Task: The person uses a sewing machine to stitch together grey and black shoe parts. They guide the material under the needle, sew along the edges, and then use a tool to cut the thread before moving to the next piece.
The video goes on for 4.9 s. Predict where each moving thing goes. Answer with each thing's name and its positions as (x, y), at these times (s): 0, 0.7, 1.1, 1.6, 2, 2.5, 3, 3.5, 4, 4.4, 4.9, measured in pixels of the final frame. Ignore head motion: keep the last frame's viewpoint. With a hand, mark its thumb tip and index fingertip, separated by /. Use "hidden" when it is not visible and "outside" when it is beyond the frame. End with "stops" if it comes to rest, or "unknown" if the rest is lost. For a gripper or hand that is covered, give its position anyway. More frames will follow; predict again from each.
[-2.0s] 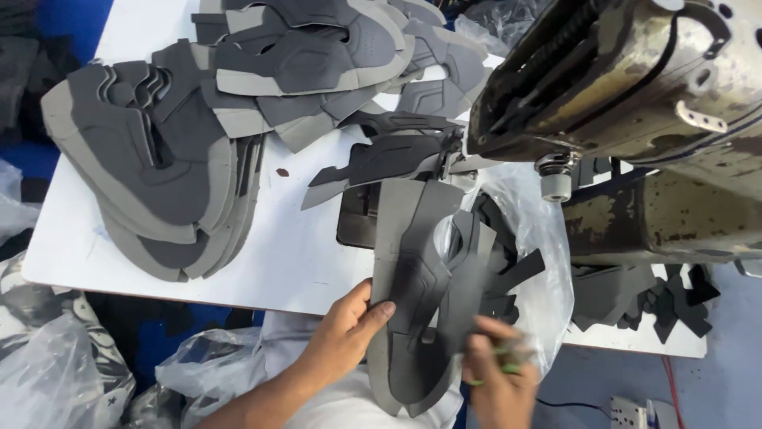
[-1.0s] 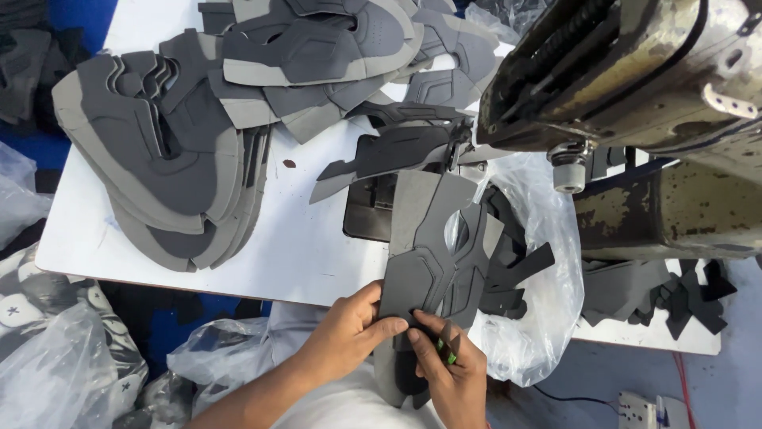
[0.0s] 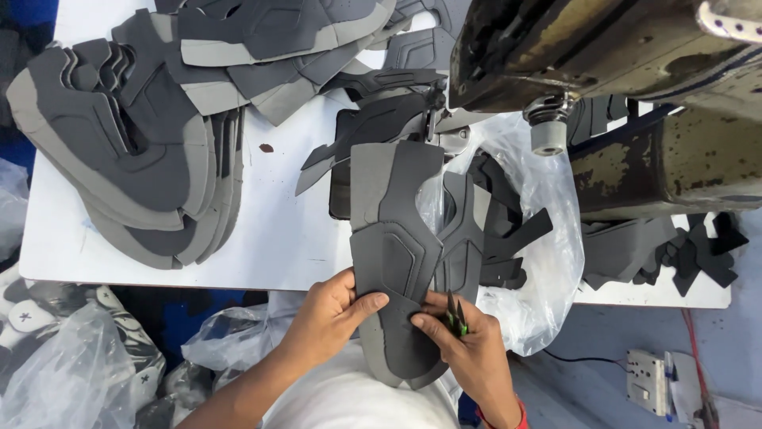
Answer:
green-handled thread snips: (455, 318) (454, 313) (515, 294) (513, 304) (513, 302) (512, 302) (503, 305) (476, 316) (498, 316) (500, 317) (500, 326)
grey and black shoe upper: (412, 262) (407, 260) (410, 261) (425, 259) (423, 258) (422, 258) (409, 258) (422, 267) (442, 276) (443, 274) (446, 271)
left hand: (382, 296)/(383, 289) (398, 311)/(387, 305) (394, 306)/(390, 296) (393, 293)/(390, 285) (391, 293)/(386, 286) (392, 290)/(386, 283) (396, 296)/(391, 283) (414, 325)/(407, 308) (414, 302)/(409, 298) (416, 276)/(398, 287) (424, 252)/(395, 265)
right hand: (420, 320)/(424, 297) (416, 319)/(422, 305) (473, 288)/(491, 266) (473, 298)/(480, 281) (473, 296)/(480, 279) (472, 296)/(480, 279) (477, 283)/(495, 262) (432, 318)/(438, 301) (456, 320)/(459, 303) (456, 317)/(467, 298) (457, 323)/(473, 300)

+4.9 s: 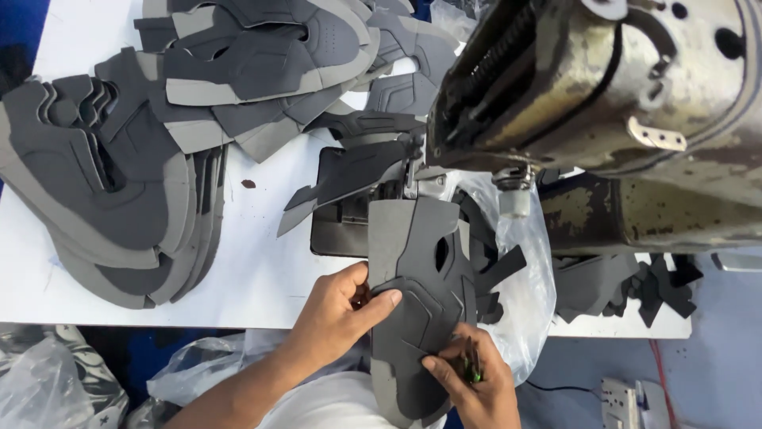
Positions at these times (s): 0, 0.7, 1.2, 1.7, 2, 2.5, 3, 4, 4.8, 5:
green-handled thread snips: (472, 363) (482, 328) (481, 283) (482, 257) (484, 245) (484, 222) (458, 227) (476, 220) (433, 270) (437, 271)
grey and black shoe upper: (419, 310) (424, 277) (419, 242) (420, 223) (419, 222) (423, 216) (394, 210) (388, 205) (396, 199) (396, 199)
left hand: (396, 295)/(368, 306) (405, 250)/(384, 263) (407, 197)/(396, 209) (398, 233)/(382, 201) (392, 235)/(381, 199) (396, 202)/(387, 173) (401, 166)/(427, 153) (391, 203)/(398, 145) (401, 176)/(411, 131) (399, 172)/(411, 128)
right hand: (430, 360)/(446, 337) (441, 328)/(468, 283) (435, 285)/(466, 244) (435, 261)/(458, 223) (438, 252)/(456, 223) (442, 228)/(455, 210) (412, 220)/(423, 229) (438, 202)/(446, 190) (429, 252)/(416, 266) (432, 250)/(437, 275)

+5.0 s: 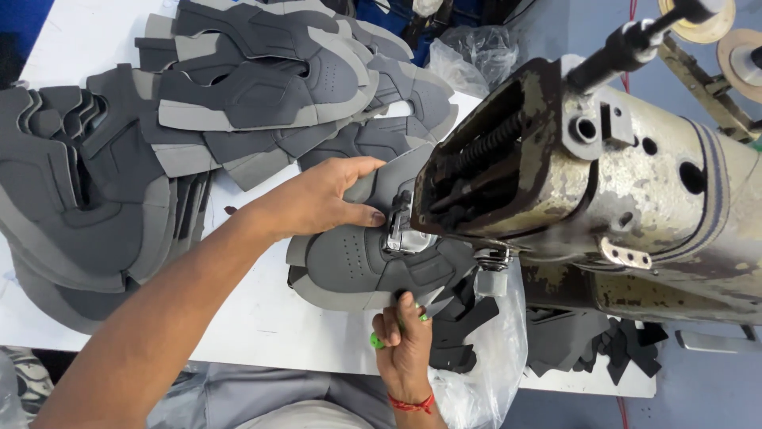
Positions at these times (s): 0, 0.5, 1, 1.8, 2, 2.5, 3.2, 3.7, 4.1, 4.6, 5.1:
green-handled thread snips: (411, 316) (415, 313) (478, 304) (464, 300) (449, 304) (460, 304) (291, 298) (250, 293) (341, 385) (460, 307) (444, 317)
grey and black shoe upper: (379, 244) (378, 240) (390, 232) (375, 204) (366, 196) (373, 189) (341, 268) (341, 268) (341, 268) (353, 249) (352, 229)
grey and black shoe upper: (367, 141) (367, 141) (367, 141) (367, 141) (341, 148) (295, 162) (207, 160) (224, 140) (279, 56) (270, 76) (270, 76)
left hand: (384, 227)/(400, 182) (385, 215)/(395, 184) (378, 249)/(386, 233) (376, 239)/(376, 226) (372, 248)/(372, 237) (305, 154)/(273, 96) (130, 259)/(116, 220) (86, 282)/(70, 269) (290, 252)/(303, 237) (363, 274)/(372, 289) (359, 250)/(362, 260)
right hand: (409, 294)/(411, 320) (403, 296)/(406, 282) (448, 286)/(456, 267) (439, 270)/(447, 258) (441, 259)/(447, 260) (455, 261)/(461, 253) (260, 299)/(301, 272) (219, 291)/(248, 283) (305, 394)/(333, 363) (433, 288)/(451, 257) (411, 294)/(427, 266)

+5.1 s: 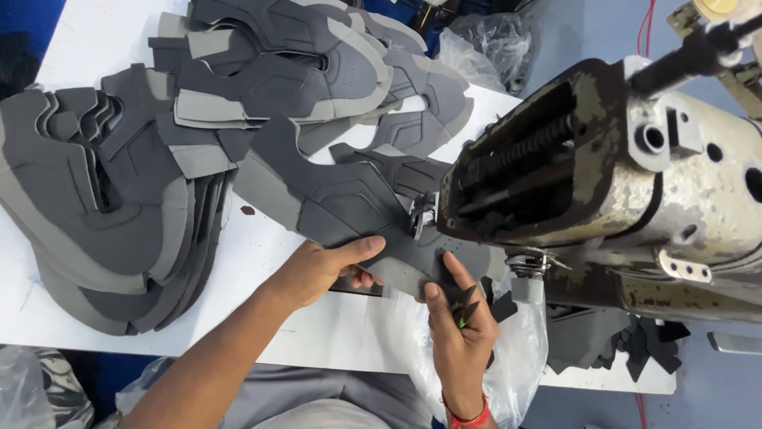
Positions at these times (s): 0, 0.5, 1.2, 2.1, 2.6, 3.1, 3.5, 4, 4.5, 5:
green-handled thread snips: (466, 310) (481, 274) (497, 361) (558, 378) (481, 379) (363, 428) (512, 399) (455, 413) (399, 416) (403, 415)
grey and black shoe upper: (369, 220) (357, 198) (360, 192) stops
grey and black shoe upper: (95, 185) (95, 185) (95, 185) (75, 179) (35, 159) (45, 263) (392, 345) (383, 359) (372, 355) (376, 351)
small black fabric piece: hidden hidden hidden (512, 309) (432, 332) (312, 427) hidden hidden hidden hidden
left hand: (379, 241)/(381, 252) (384, 218)/(387, 230) (353, 273)/(351, 280) (87, 199)/(8, 206) (73, 197)/outside outside (323, 377)/(327, 379) (352, 369)/(361, 359) (348, 393)/(351, 373) (352, 401)/(357, 368)
right hand: (431, 286)/(447, 258) (460, 256)/(457, 248) (476, 345)/(485, 334) (522, 346)/(526, 335) (456, 370)/(454, 355) outside/(330, 412) (490, 380)/(485, 367) (438, 395)/(441, 378) (367, 407)/(373, 387) (375, 403)/(377, 386)

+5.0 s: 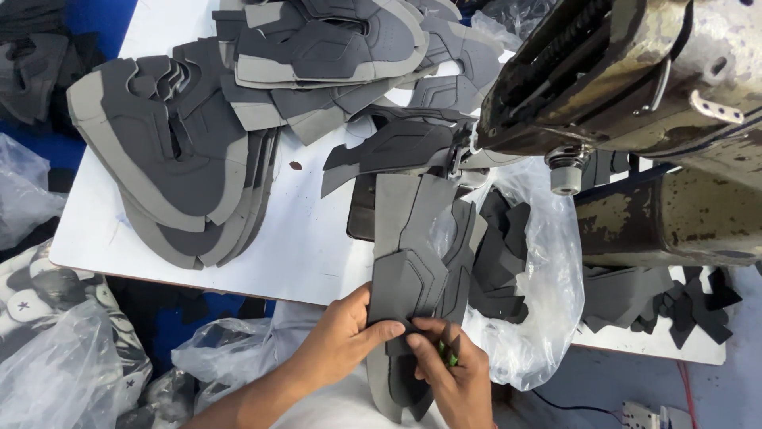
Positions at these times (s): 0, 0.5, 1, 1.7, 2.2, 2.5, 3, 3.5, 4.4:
green-handled thread snips: (446, 350) (457, 340) (455, 336) (499, 326) (518, 338) (518, 337) (517, 335) (520, 332) (482, 333)
grey and black shoe upper: (419, 290) (417, 283) (420, 284) (418, 285) (443, 278) (443, 277) (442, 274) (442, 275) (428, 284)
left hand: (400, 325)/(402, 302) (395, 312)/(389, 291) (399, 314)/(391, 295) (409, 324)/(407, 317) (408, 309)/(402, 294) (407, 308)/(401, 295) (404, 305)/(400, 289) (408, 307)/(404, 291) (425, 335)/(423, 317)
right hand: (419, 339)/(420, 326) (438, 342)/(429, 313) (421, 336)/(424, 321) (475, 319)/(482, 299) (480, 323)/(495, 308) (480, 322)/(494, 307) (479, 319)/(494, 306) (486, 314)/(502, 297) (442, 328)/(449, 312)

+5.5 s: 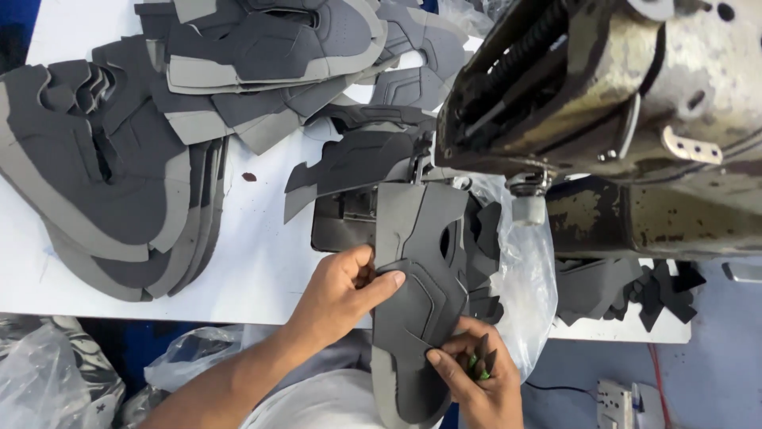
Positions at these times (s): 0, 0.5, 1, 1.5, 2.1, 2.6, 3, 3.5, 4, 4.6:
green-handled thread snips: (481, 361) (491, 347) (487, 302) (493, 265) (492, 232) (472, 219) (461, 221) (485, 222) (455, 274) (475, 277)
grey and black shoe upper: (419, 302) (424, 282) (424, 247) (430, 228) (428, 210) (404, 208) (397, 202) (393, 200) (401, 186) (413, 191)
left hand: (398, 278)/(384, 289) (405, 258)/(397, 265) (408, 204)/(398, 215) (409, 215)/(392, 188) (398, 214)/(390, 191) (400, 170)/(408, 156) (402, 176)/(411, 146) (398, 202)/(414, 147) (404, 172)/(430, 125) (403, 165)/(411, 132)
right hand: (436, 357)/(456, 324) (446, 342)/(467, 307) (441, 297)/(464, 262) (447, 267)/(471, 229) (445, 232)/(468, 203) (431, 218)/(456, 210) (418, 205)/(435, 208) (449, 197)/(473, 177) (420, 259)/(421, 255) (454, 246)/(461, 246)

